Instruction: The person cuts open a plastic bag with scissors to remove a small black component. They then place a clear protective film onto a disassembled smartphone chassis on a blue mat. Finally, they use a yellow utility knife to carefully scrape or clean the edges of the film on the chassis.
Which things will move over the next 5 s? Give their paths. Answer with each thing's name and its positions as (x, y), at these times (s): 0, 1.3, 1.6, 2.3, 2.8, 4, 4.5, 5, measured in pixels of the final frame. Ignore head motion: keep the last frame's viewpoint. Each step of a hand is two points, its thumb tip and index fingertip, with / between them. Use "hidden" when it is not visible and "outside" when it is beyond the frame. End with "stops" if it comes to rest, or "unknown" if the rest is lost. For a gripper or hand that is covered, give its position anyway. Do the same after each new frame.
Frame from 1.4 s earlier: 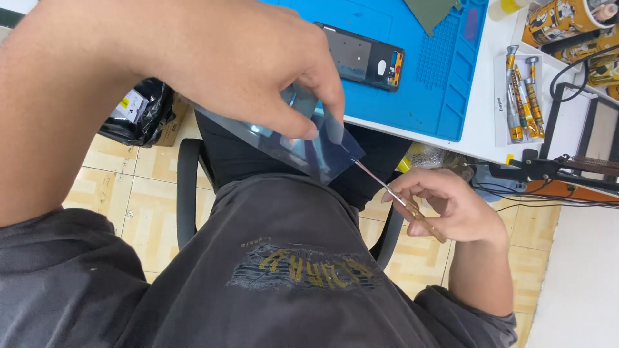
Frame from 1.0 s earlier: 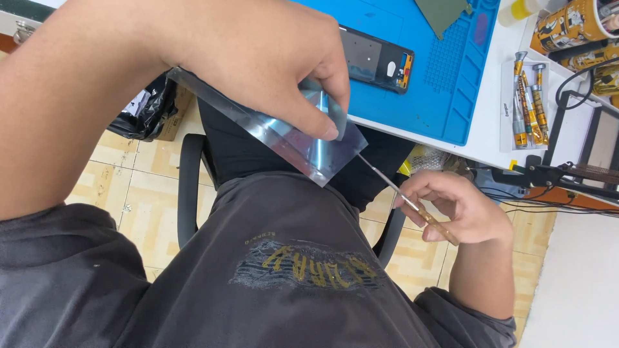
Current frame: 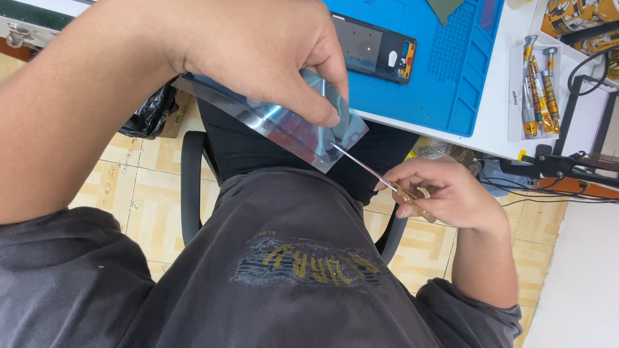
gold-handled scissors: (389, 185) (381, 190) (383, 194) (552, 101) (564, 105) stops
tinted film with black adhesive strip: (285, 118) (285, 131) (282, 134) (355, 74) (350, 55) (352, 72) (383, 91) (391, 151)
clear plastic backing sheet: (282, 123) (282, 133) (279, 137) (356, 79) (351, 60) (352, 73) (382, 93) (383, 164)
film offcut with small black ring: hidden hidden hidden (347, 21) (312, 8) (343, 10) hidden hidden
left hand: (340, 121)/(337, 109) (336, 138)/(332, 135) (336, 140)/(337, 142) (356, 55)/(351, 50) (341, 34)/(330, 31) (348, 116)/(319, 56) (378, 167)/(391, 141) (366, 160)/(376, 151)
right hand: (397, 220)/(384, 185) (386, 219)/(375, 190) (388, 222)/(377, 193) (547, 112)/(557, 103) (438, 116)/(420, 109) (377, 139)/(369, 134) (395, 160)/(385, 151) (398, 172)/(388, 168)

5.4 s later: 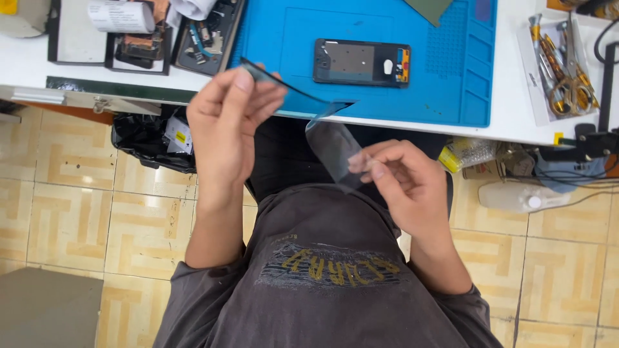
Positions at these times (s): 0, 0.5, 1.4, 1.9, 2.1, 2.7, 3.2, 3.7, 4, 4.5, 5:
tinted film with black adhesive strip: (288, 89) (200, 49) (99, 13) (214, 32) (236, 39) (294, 37) (288, 25) (298, 25) (304, 25) (292, 83) (312, 102)
clear plastic backing sheet: (335, 150) (349, 129) (281, 7) hidden hidden hidden hidden hidden hidden hidden hidden
film offcut with small black ring: hidden hidden hidden (250, 94) (259, 115) (293, 103) (285, 95) hidden hidden hidden hidden
left hand: (245, 75)/(258, 71) (122, 33)/(138, 32) outside/(40, 4) outside outside (288, 83)/(271, 23) (284, 78)/(256, 16) (282, 84)/(261, 25) (284, 84)/(260, 23) (234, 70)/(269, 12) (276, 64)/(301, 21)
right hand: (373, 161)/(367, 168) (397, 136)/(392, 149) outside (284, 29)/outside (255, 79)/outside (292, 40)/outside (297, 72)/outside (298, 81)/outside (296, 85)/outside (310, 127)/(308, 38) (313, 151)/(305, 79)

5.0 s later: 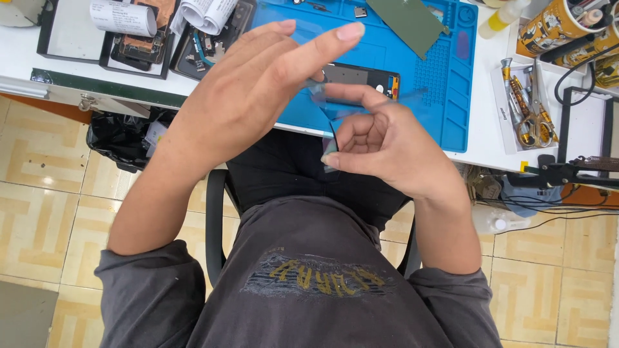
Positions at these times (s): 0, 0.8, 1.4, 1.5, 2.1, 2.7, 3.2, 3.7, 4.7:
gold-handled scissors: (534, 111) (534, 111) (534, 111) (534, 111) (534, 111) (534, 111) (534, 111) (536, 106) (397, 201)
tinted film with black adhesive strip: (331, 116) (338, 105) (328, 130) (333, 127) (342, 128) (353, 127) (332, 139) (338, 127) (324, 138)
film offcut with small black ring: hidden hidden (291, 100) (296, 102) (320, 98) (330, 95) hidden hidden (277, 109)
left hand: (306, 78)/(340, 44) (329, 126)/(325, 111) (326, 153)/(338, 148) (331, 156)/(342, 149) (336, 152)/(345, 144) (298, 108)/(251, 67) (334, 136)/(326, 125) (327, 108)/(321, 111) (312, 116)/(315, 114)
right hand: (324, 162)/(318, 95) (332, 140)/(344, 136) (396, 154)/(355, 137) (382, 154)/(355, 133) (354, 144)/(358, 125) (365, 135)/(372, 127) (392, 147)/(408, 111) (524, 122)/(544, 110) (425, 229)/(391, 204)

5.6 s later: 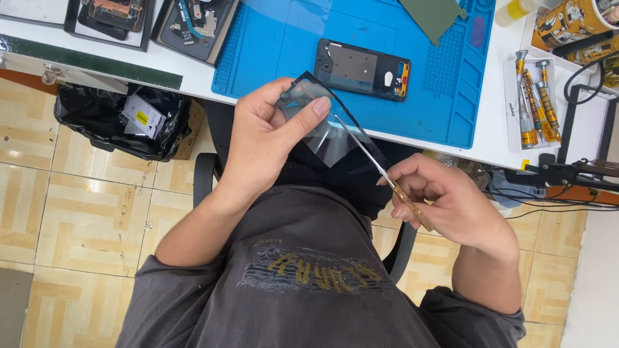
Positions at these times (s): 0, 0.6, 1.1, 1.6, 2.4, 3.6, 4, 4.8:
gold-handled scissors: (393, 186) (442, 156) (551, 105) (527, 105) stops
tinted film with black adhesive strip: (334, 128) (300, 91) (320, 120) (351, 77) (377, 65) (391, 36) (391, 41) (391, 42)
film offcut with small black ring: (285, 98) hidden hidden (278, 92) (251, 35) stops
left hand: (324, 103)/(325, 94) (278, 71)/(273, 71) (302, 96)/(303, 99) (326, 75)/(307, 26) (373, 61)/(372, 27) (381, 34)/(387, 19) (378, 35)/(380, 24) (376, 38)/(380, 26)
right hand: (390, 213)/(388, 186) (463, 190)/(460, 166) (582, 107)/(589, 85) (382, 81)/(383, 75) (413, 86)/(424, 32) (447, 58)/(445, 50) (439, 65)/(436, 57) (438, 62)/(434, 55)

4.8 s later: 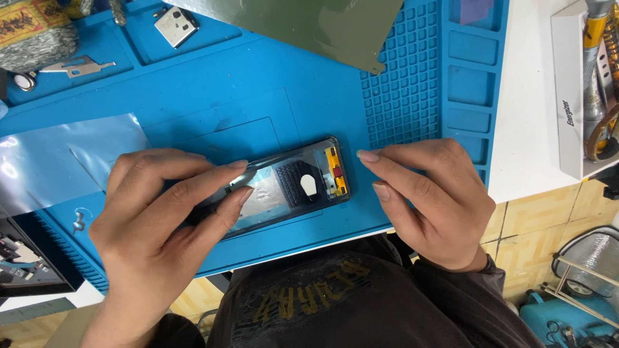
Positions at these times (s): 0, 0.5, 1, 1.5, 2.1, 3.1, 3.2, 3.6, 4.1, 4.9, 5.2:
tinted film with black adhesive strip: (274, 179) (275, 178) (276, 179) (274, 179) (272, 183) (268, 185) (268, 184) (264, 183) (262, 183) (249, 185) (247, 184)
left hand: (243, 190)/(237, 173) (241, 191)/(234, 172) (244, 187)/(238, 170) (244, 191)/(237, 171) (243, 193)/(237, 171) (239, 196)/(231, 170) (237, 198)/(230, 172) (228, 200)/(222, 168) (225, 198)/(217, 161) (220, 202)/(210, 164) (216, 201)/(209, 165)
right hand: (379, 182)/(369, 159) (377, 182)/(367, 160) (376, 181)/(366, 160) (362, 184)/(354, 155) (339, 185)/(331, 148) (339, 173)/(330, 145) (339, 173)/(330, 144) (324, 201)/(313, 150) (316, 206)/(313, 152) (293, 207)/(276, 160) (283, 209)/(269, 158)

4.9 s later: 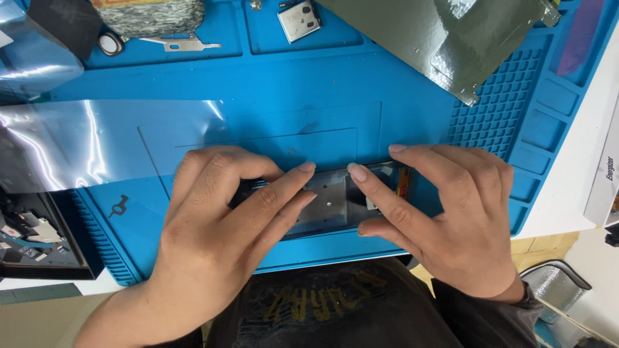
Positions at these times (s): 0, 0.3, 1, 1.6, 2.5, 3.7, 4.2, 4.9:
tinted film with black adhesive strip: (331, 193) (331, 193) (320, 197) (306, 206) (307, 215) (284, 212) (279, 207) (278, 203)
left hand: (299, 208)/(305, 168) (295, 206)/(303, 169) (295, 208)/(294, 164) (288, 210)/(278, 177) (291, 216)/(274, 192) (237, 238)/(201, 209) (220, 233)/(226, 215) (219, 223)/(224, 205)
right hand: (362, 221)/(363, 172) (354, 221)/(359, 170) (335, 230)/(332, 173) (318, 237)/(310, 174) (309, 240)/(293, 182) (307, 236)/(287, 179) (299, 232)/(285, 178) (297, 232)/(285, 178)

